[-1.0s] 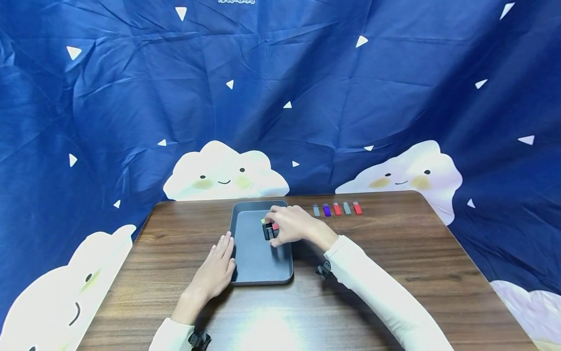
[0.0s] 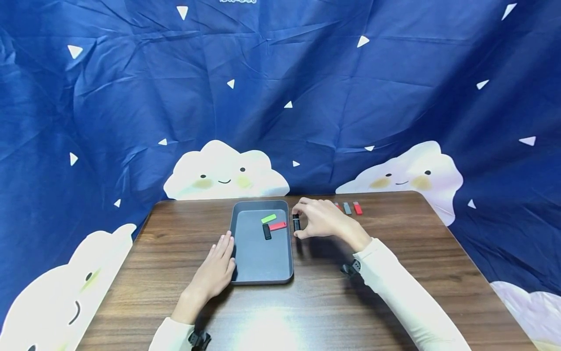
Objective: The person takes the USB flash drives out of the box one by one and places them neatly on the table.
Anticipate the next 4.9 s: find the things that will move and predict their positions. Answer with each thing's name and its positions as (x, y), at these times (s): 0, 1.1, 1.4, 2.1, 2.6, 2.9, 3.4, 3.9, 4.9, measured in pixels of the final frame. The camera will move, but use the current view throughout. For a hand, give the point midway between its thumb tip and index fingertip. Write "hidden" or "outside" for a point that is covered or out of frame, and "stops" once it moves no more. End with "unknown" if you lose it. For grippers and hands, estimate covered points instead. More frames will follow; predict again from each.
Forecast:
black USB drive with silver band: (296, 223) (320, 222) (321, 225) (321, 230) stops
right hand: (300, 224) (325, 223) (326, 225) (325, 229) (324, 229) (324, 230) (323, 230) (322, 228) (300, 218)

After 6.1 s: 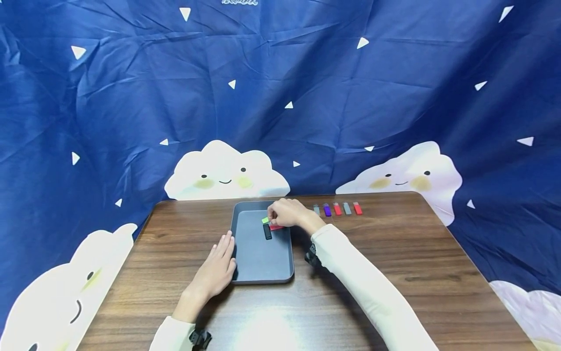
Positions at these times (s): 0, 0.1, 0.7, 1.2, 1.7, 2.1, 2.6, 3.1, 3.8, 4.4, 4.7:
plain black USB drive: (267, 232) (267, 232) (266, 231) (264, 232) (264, 232) (264, 231) (263, 231) (267, 229) (279, 227) (290, 224) (298, 222)
right hand: (278, 221) (277, 222) (272, 229) (269, 232) (269, 233) (269, 232) (267, 230) (272, 229) (284, 227) (295, 224) (303, 223)

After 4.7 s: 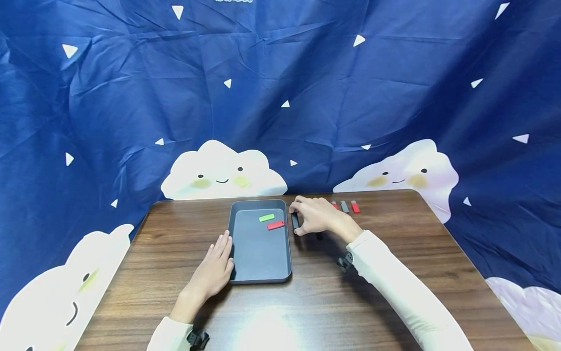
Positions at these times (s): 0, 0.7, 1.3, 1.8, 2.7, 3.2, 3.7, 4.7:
plain black USB drive: (295, 221) (309, 221) (321, 222) (325, 223) (329, 227) stops
right hand: (300, 222) (313, 221) (324, 220) (330, 222) (334, 227) (335, 228) (335, 228) (332, 223)

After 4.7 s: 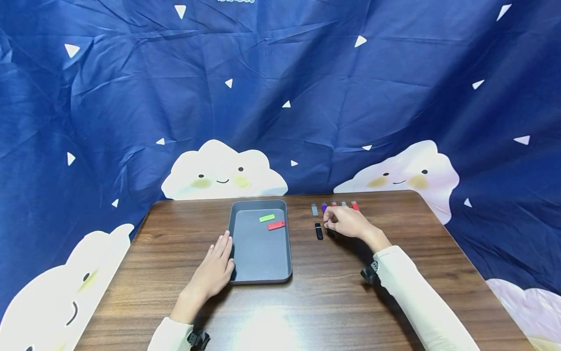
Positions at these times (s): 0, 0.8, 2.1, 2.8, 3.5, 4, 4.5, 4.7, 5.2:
right hand: (332, 223) (303, 214) (276, 209) (270, 214) (271, 220) (264, 221) stops

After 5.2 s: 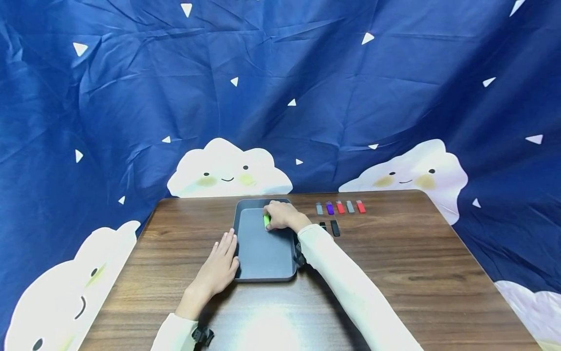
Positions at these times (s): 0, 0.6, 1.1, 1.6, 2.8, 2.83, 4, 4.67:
lime green USB drive: (266, 221) (269, 220) (275, 218) (282, 216) (306, 215) (307, 216) (331, 219) (341, 220)
right hand: (271, 222) (272, 220) (278, 219) (286, 218) (310, 215) (310, 215) (335, 219) (345, 221)

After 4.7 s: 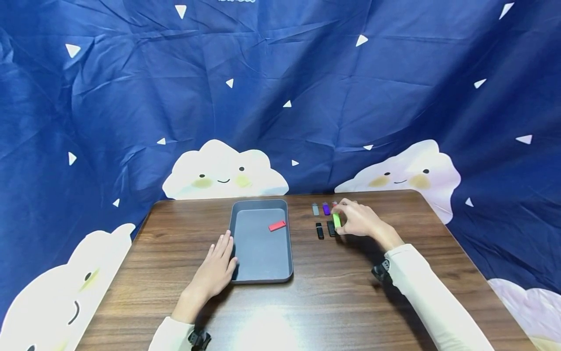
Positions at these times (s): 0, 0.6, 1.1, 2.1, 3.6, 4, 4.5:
lime green USB drive: (337, 220) (342, 223) (342, 226) (343, 226) (344, 231) hidden hidden
right hand: (341, 221) (346, 223) (346, 226) (346, 227) (321, 215) (306, 212) (291, 214)

